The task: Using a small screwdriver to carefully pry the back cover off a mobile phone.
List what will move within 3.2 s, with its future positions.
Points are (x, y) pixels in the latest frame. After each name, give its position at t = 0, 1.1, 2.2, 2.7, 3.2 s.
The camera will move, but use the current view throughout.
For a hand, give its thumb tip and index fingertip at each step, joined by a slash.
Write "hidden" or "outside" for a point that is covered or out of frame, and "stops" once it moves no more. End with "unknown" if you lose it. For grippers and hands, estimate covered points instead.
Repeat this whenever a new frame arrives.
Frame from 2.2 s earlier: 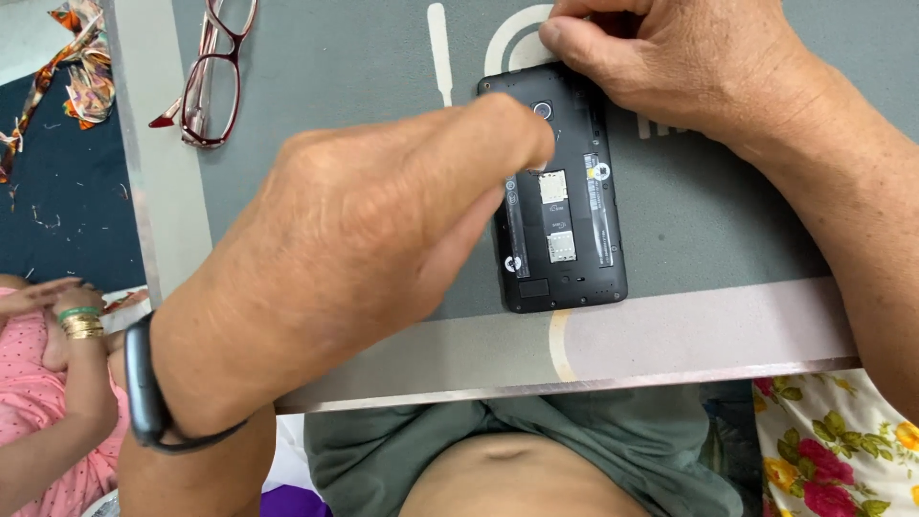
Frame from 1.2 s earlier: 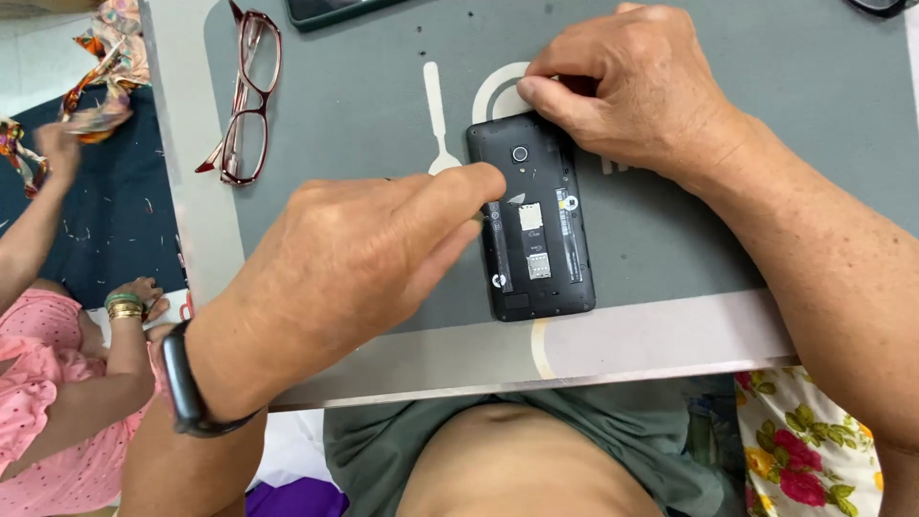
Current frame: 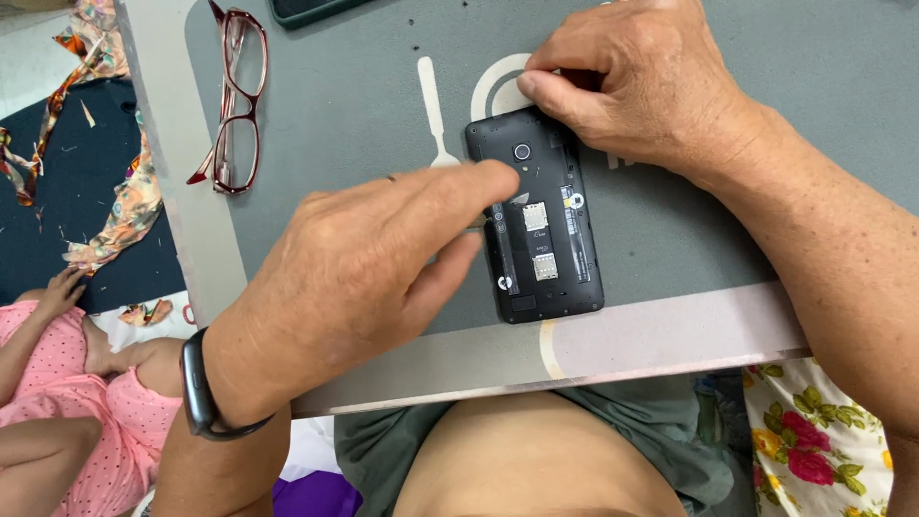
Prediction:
small brass-colored screwdriver: (475, 224) (386, 184) (327, 71) (332, 72) (335, 70)
left hand: (460, 227)/(501, 187) (422, 164)/(406, 102) (332, 51)/(302, 3) (341, 50)/(311, 64) (341, 47)/(310, 61)
right hand: (530, 74)/(538, 88) (532, 69)/(539, 84) (439, 88)/(419, 68) (433, 76)/(427, 87) (439, 67)/(432, 78)

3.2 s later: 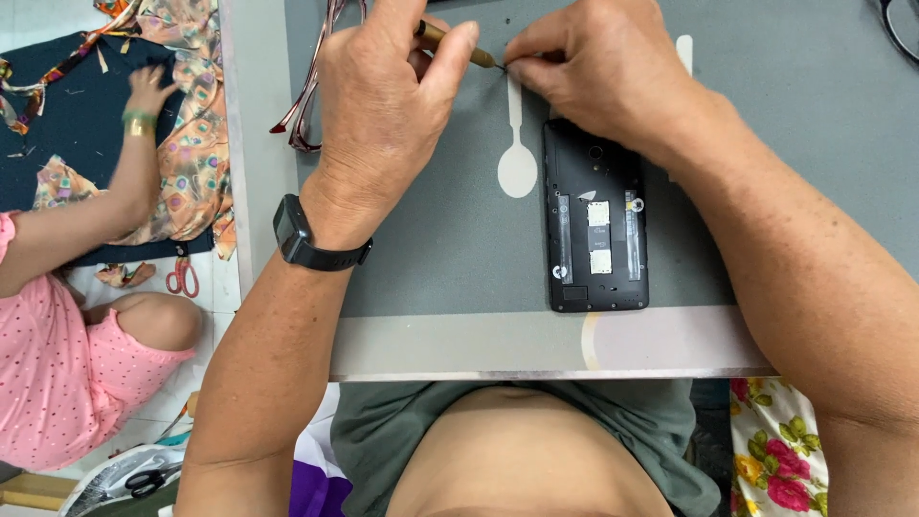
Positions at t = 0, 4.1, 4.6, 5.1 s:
small brass-colored screwdriver: (454, 46) (466, 283) (507, 310) (523, 305)
left hand: (463, 27)/(435, 33) (471, 272)/(468, 225) (510, 305)/(528, 270) (517, 298)/(545, 268)
right hand: (526, 65)/(516, 74) (725, 166)/(736, 160) (624, 137)/(709, 184) (616, 136)/(675, 189)

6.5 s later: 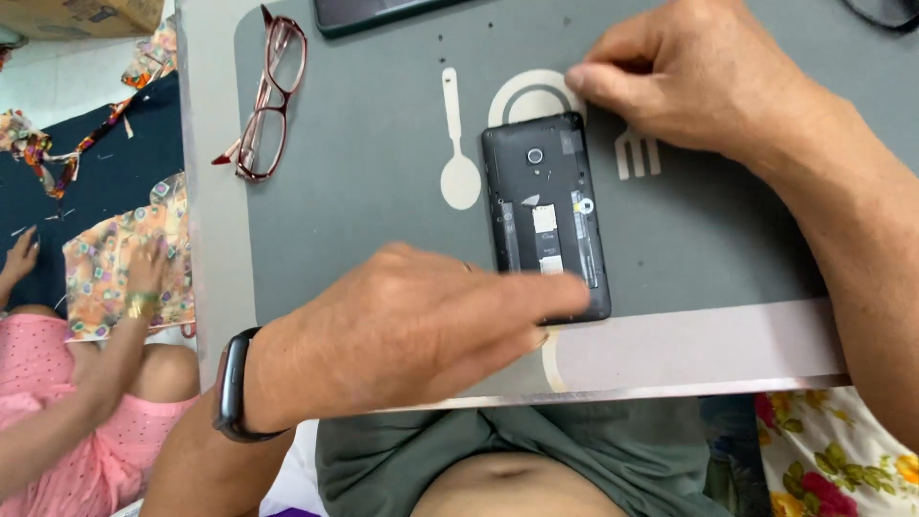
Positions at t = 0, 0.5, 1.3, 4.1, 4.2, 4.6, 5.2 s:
left hand: (533, 331)/(571, 298) (527, 322)/(565, 283) (516, 346)/(546, 339) (489, 323)/(566, 293) (500, 319)/(557, 264) (486, 332)/(564, 281) (461, 330)/(525, 266)
right hand: (585, 75)/(640, 102) (531, 125)/(580, 148) (557, 88)/(558, 111) unknown

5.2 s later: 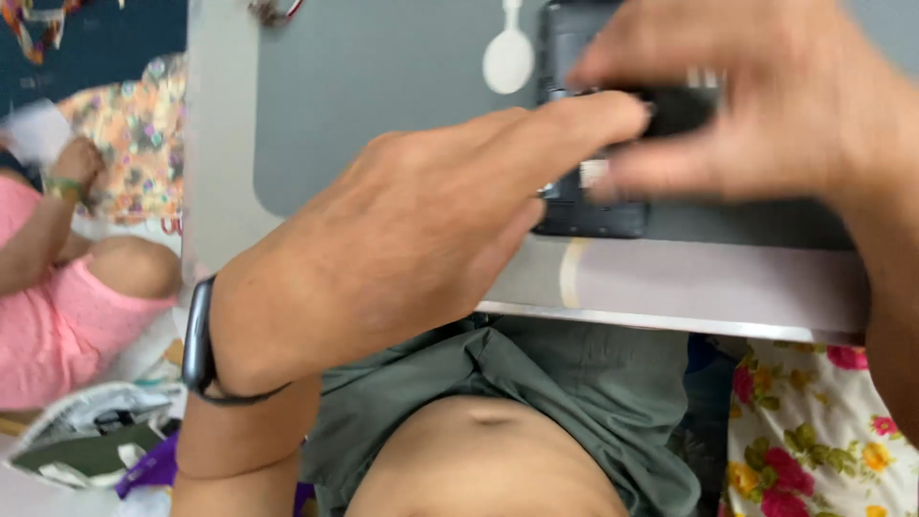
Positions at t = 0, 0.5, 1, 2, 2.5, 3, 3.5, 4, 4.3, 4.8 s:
left hand: (510, 208)/(624, 119) (526, 223)/(660, 183) (541, 178)/(617, 136) (642, 211)/(727, 139) (562, 199)/(657, 165) (561, 148)/(602, 112) (550, 186)/(608, 186) (595, 250)/(619, 241) (581, 185)/(621, 201) (548, 224)/(643, 119)
right hand: (591, 179)/(580, 78) (591, 242)/(579, 111) (592, 226)/(585, 146) (621, 153)/(600, 127) (615, 153)/(609, 133) (613, 166)/(605, 133) (628, 145)/(614, 133) (626, 145)/(608, 110) (624, 154)/(599, 135) (618, 161)/(603, 127)

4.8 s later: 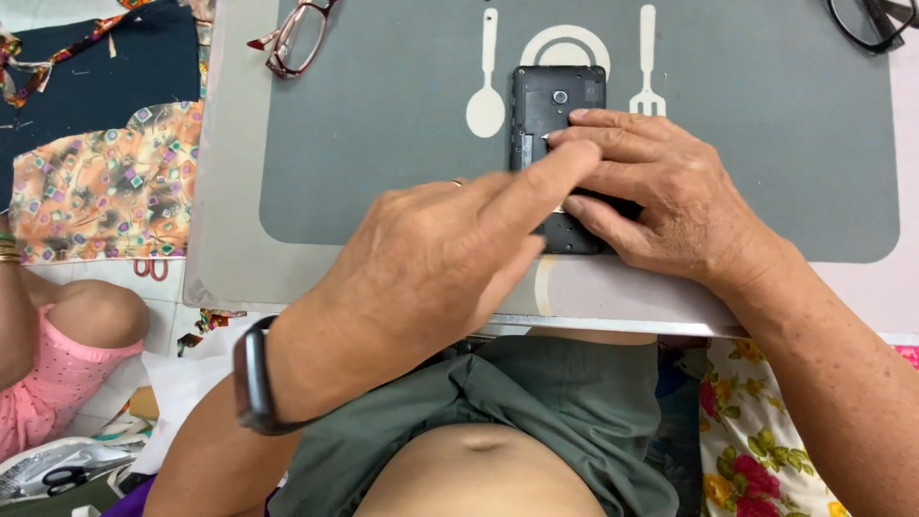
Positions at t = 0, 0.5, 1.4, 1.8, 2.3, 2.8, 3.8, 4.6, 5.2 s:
left hand: (517, 243)/(579, 157) (515, 224)/(591, 163) (511, 237)/(564, 168) (543, 224)/(502, 192) (533, 212)/(540, 167) (545, 208)/(504, 190) (501, 225)/(580, 237) (521, 240)/(590, 193) (482, 221)/(488, 220)

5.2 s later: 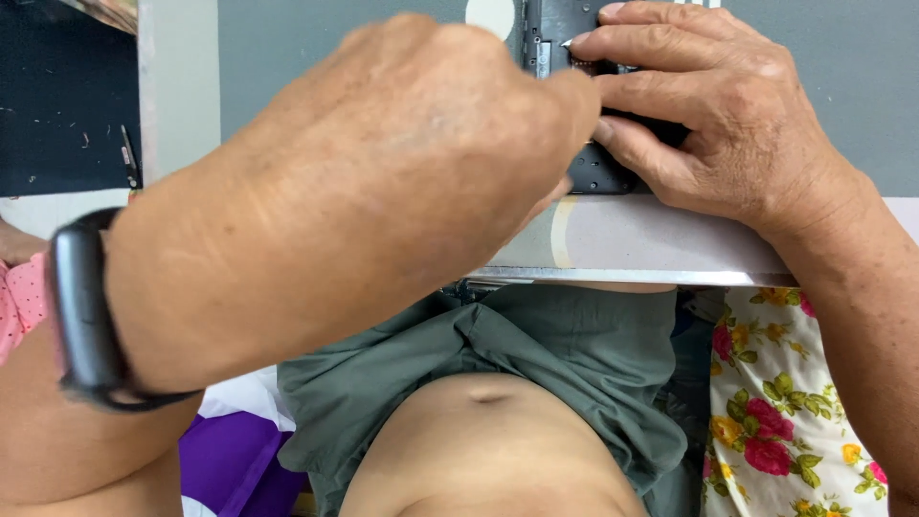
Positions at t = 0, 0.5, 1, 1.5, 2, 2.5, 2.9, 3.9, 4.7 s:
small brass-colored screwdriver: hidden hidden hidden (524, 126) (528, 143) (540, 167) hidden hidden hidden
left hand: (492, 149)/(500, 148) (578, 166)/(556, 127) (532, 126)/(616, 92) (531, 142)/(581, 55) (519, 143)/(602, 43) (513, 179)/(623, 77) (539, 186)/(628, 62) (522, 172)/(636, 77) (559, 162)/(526, 101)
right hand: (593, 113)/(577, 95) (604, 101)/(587, 96) (589, 103)/(594, 105) (589, 102)/(566, 96) (593, 105)/(579, 94) (595, 104)/(581, 83) (591, 96)/(587, 87) (589, 99)/(583, 81) (592, 101)/(582, 93)

